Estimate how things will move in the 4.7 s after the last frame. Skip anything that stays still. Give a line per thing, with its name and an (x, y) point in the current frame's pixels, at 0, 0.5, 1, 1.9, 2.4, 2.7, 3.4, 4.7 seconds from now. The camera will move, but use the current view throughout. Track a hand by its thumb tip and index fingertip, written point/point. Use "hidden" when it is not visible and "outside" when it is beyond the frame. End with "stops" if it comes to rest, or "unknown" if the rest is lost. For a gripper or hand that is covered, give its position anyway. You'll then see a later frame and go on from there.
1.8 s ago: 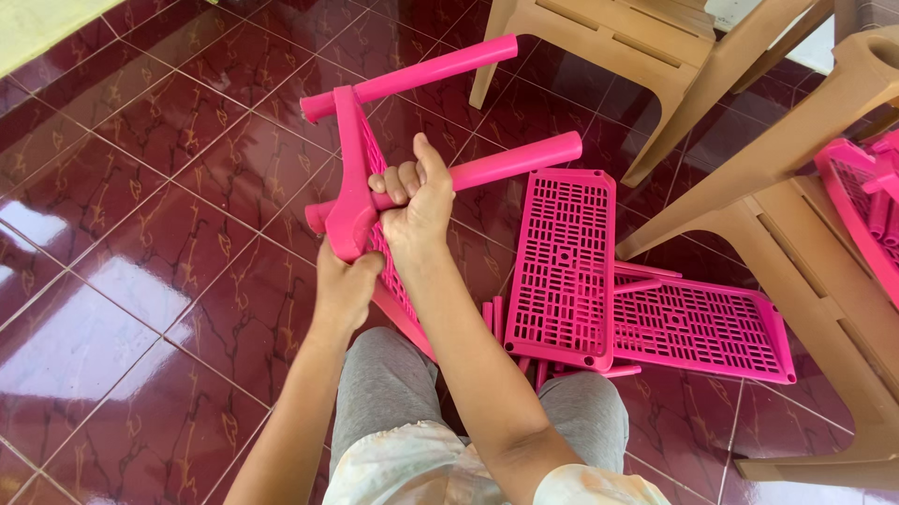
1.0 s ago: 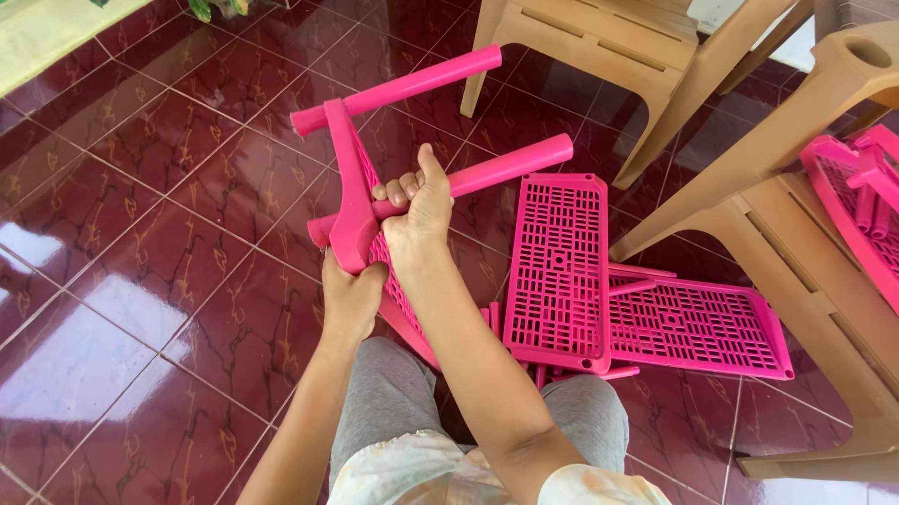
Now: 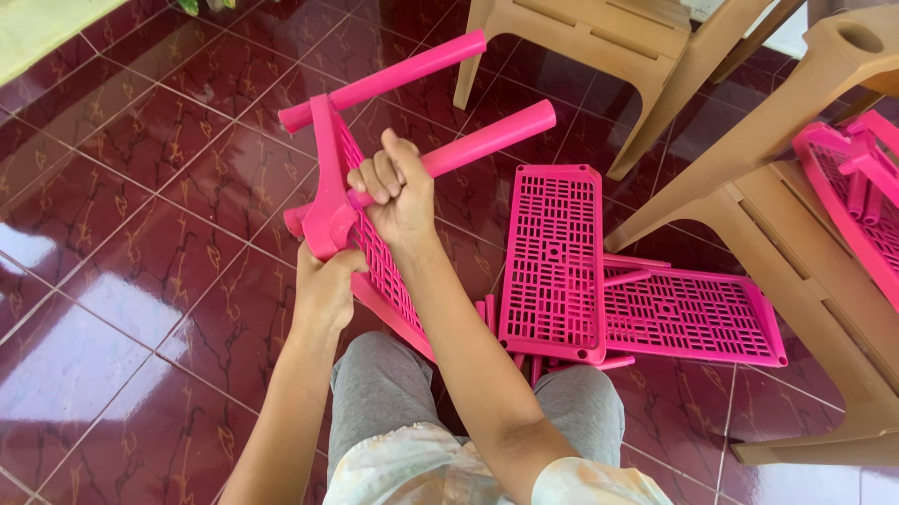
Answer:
pink perforated shelf tray: (371, 238) (361, 239) (378, 255) (352, 226) (394, 246) (394, 248) (375, 246) (377, 229)
pink plastic tube: (457, 153) (454, 159) (459, 163) (477, 315) (474, 327) (439, 353) hidden hidden
pink plastic tube: (407, 72) (392, 73) (411, 87) (117, 170) (206, 218) (201, 218) (245, 120) (431, 89)
left hand: (365, 260)/(356, 233) (372, 266)/(363, 229) (356, 270)/(350, 235) (226, 330)/(217, 305) (272, 337)/(272, 321) (278, 340)/(275, 325) (298, 328)/(271, 306) (303, 300)/(300, 241)
right hand: (395, 142)/(412, 184) (408, 129)/(406, 175) (466, 128)/(455, 171) (478, 342)/(468, 319) (478, 377)/(472, 333) (456, 318)/(463, 295) (398, 292)/(406, 321) (375, 97)/(365, 84)

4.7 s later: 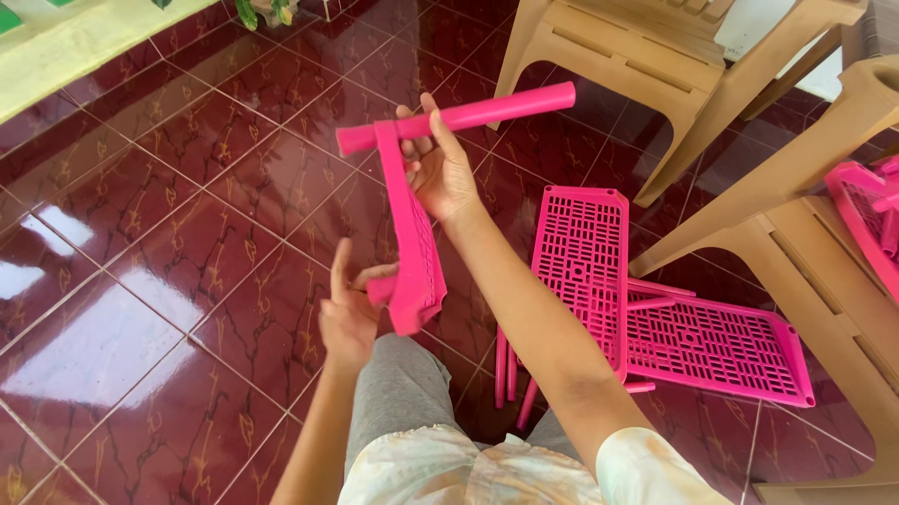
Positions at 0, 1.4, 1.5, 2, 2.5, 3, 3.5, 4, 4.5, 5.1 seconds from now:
pink perforated shelf tray: (417, 238) (428, 281) (428, 285) (433, 293) (405, 296) (394, 222) (329, 234) (322, 235) (359, 235) (369, 216)
pink plastic tube: (485, 111) (508, 146) (509, 148) (518, 157) (511, 200) (510, 304) (493, 323) (489, 334) (438, 347) (438, 347)
left hand: (345, 299)/(344, 243) (415, 197)/(392, 185) (413, 200)/(392, 187) (413, 207)/(397, 207) (321, 209)/(329, 200) (258, 288)/(249, 279) (258, 327)/(259, 326) (256, 339)/(255, 339) (270, 335)/(264, 336) (279, 305)/(289, 313)
right hand: (432, 114)/(421, 101) (464, 117)/(459, 158) (465, 115)/(462, 160) (477, 120)/(473, 165) (484, 205)/(487, 192) (502, 327)/(509, 319) (501, 353)/(489, 331) (496, 377)/(487, 350) (435, 269)/(428, 284) (383, 271)/(378, 271)

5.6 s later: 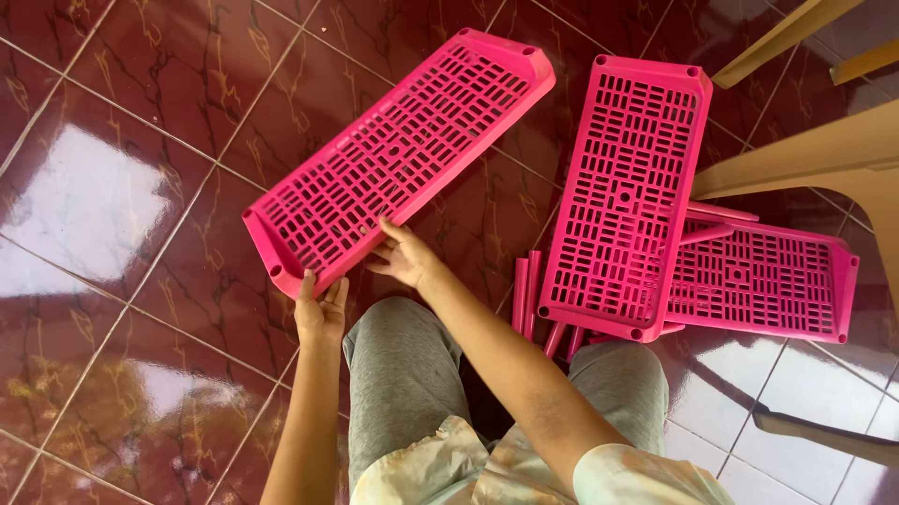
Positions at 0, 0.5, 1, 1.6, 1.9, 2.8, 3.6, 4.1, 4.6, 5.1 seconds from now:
pink perforated shelf tray: (395, 151) (372, 173) (378, 179) (378, 168) (378, 168) (378, 168) (393, 162) (393, 153) stops
pink plastic tube: (472, 335) (472, 335) (454, 322) (476, 267) (491, 237) (397, 257) (311, 240) (321, 246) (315, 253) (291, 261)
left hand: (305, 272)/(308, 268) (268, 266)/(278, 261) (316, 295)/(259, 299) (426, 275)/(431, 267) (429, 266)/(434, 255) (326, 275)/(335, 269) (315, 279)/(297, 260) (329, 279)/(301, 252) (326, 273)/(307, 256) (325, 274)/(313, 262)
right hand: (380, 218)/(374, 219) (502, 171)/(516, 173) (453, 333)/(449, 284) (475, 256)/(475, 245) (484, 229)/(509, 192) (385, 255)/(378, 248) (322, 254)/(323, 237) (333, 262)/(334, 247) (328, 270)/(324, 256) (312, 280)/(307, 268)

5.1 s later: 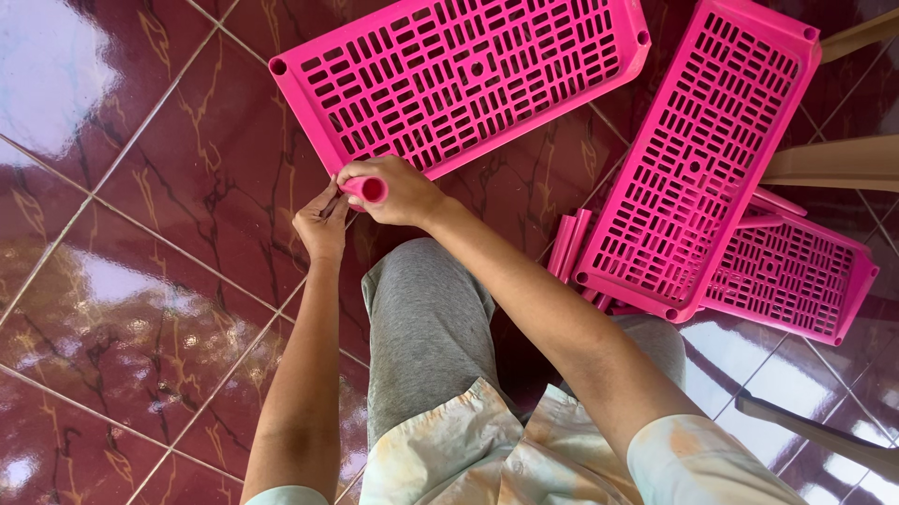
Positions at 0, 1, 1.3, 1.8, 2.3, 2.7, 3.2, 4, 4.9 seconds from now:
pink perforated shelf tray: (478, 69) (483, 73) (485, 72) (491, 75) (492, 78) (497, 75) (509, 89) (498, 92) (486, 97)
pink plastic tube: (362, 187) (336, 201) (325, 208) (346, 205) (348, 197) (347, 200) (354, 201) (314, 193) (268, 199)
pink plastic tube: (560, 250) (560, 250) (560, 250) (560, 250) (560, 250) (560, 250) (560, 250) (547, 285) (536, 262)
left hand: (348, 195)/(335, 178) (345, 194)/(339, 189) (342, 195)/(336, 189) (358, 196)/(346, 192) (350, 203)/(346, 213) (354, 200)/(350, 210) (351, 199)/(352, 208) (437, 237)/(423, 232) (425, 238)/(430, 191)
right hand: (347, 204)/(344, 188) (332, 194)/(345, 196) (334, 197)/(342, 192) (337, 212)/(347, 202) (316, 177)/(340, 204) (318, 189)/(352, 201) (330, 164)/(353, 198) (534, 273)/(550, 237) (540, 243)/(555, 221)

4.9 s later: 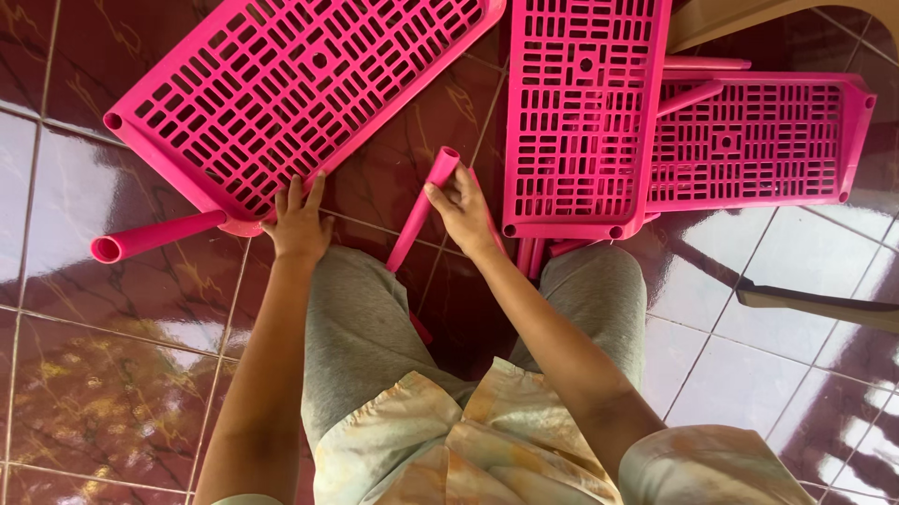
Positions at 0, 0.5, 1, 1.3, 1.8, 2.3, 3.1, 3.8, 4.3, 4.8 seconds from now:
pink perforated shelf tray: (319, 60) (236, 116) (222, 118) (244, 139) (246, 142) (255, 145) (286, 163) (286, 158) stops
pink plastic tube: (160, 234) (47, 262) (38, 259) (52, 262) (64, 258) (72, 259) (73, 250) (90, 237) (86, 236) (81, 240)
pink plastic tube: (423, 209) (389, 148) (429, 95) (483, 105) (504, 118) (529, 116) (546, 168) (539, 166) (532, 164) (492, 161)
left hand: (334, 220)/(319, 173) (251, 213)/(191, 209) (373, 196)/(348, 136) (383, 210)/(369, 170) (390, 200)/(386, 156) (411, 211)/(400, 168) (428, 237)/(422, 207) (439, 245)/(437, 188) (438, 249)/(434, 192) (427, 235)/(424, 180)
right hand: (430, 188)/(442, 160) (431, 126)/(426, 106) (459, 106)/(481, 93) (483, 122)/(490, 112) (479, 144)/(490, 130) (480, 147)/(492, 130) (458, 180)/(468, 181) (460, 187)/(462, 175) (445, 185)/(458, 178) (435, 274)/(448, 227)

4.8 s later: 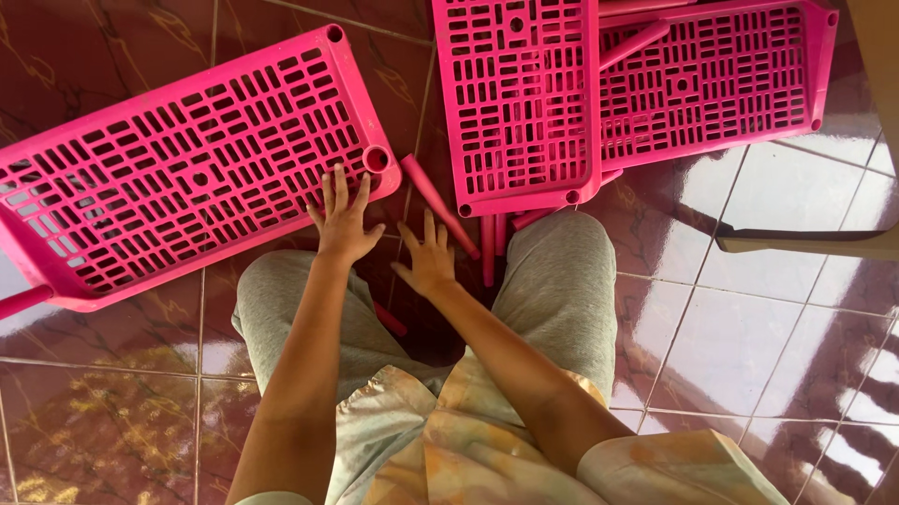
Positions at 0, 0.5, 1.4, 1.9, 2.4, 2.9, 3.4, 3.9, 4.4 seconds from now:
pink perforated shelf tray: (201, 178) (202, 190) (218, 161) (193, 141) (191, 136) (196, 139) (200, 147) stops
pink plastic tube: (21, 300) (18, 318) outside hidden hidden hidden hidden hidden hidden
pink plastic tube: (377, 160) (372, 172) (393, 229) (348, 260) (350, 258) (358, 255) (366, 255) stops
pink plastic tube: (440, 206) (434, 205) (474, 145) (440, 133) (452, 141) (435, 143) (422, 115) (428, 149) (404, 113)
left hand: (383, 230)/(367, 174) (366, 242)/(359, 188) (329, 248)/(355, 241) (328, 204)/(324, 197) (391, 181)/(371, 127) (396, 170)/(369, 118) stops
right hand: (398, 268)/(401, 219) (440, 236)/(429, 209) (474, 124)/(473, 134) (423, 134)/(429, 115) (437, 141)/(441, 128) (419, 142)/(420, 126) (400, 106)/(406, 101) (414, 145)/(418, 134) (383, 113)/(387, 112)

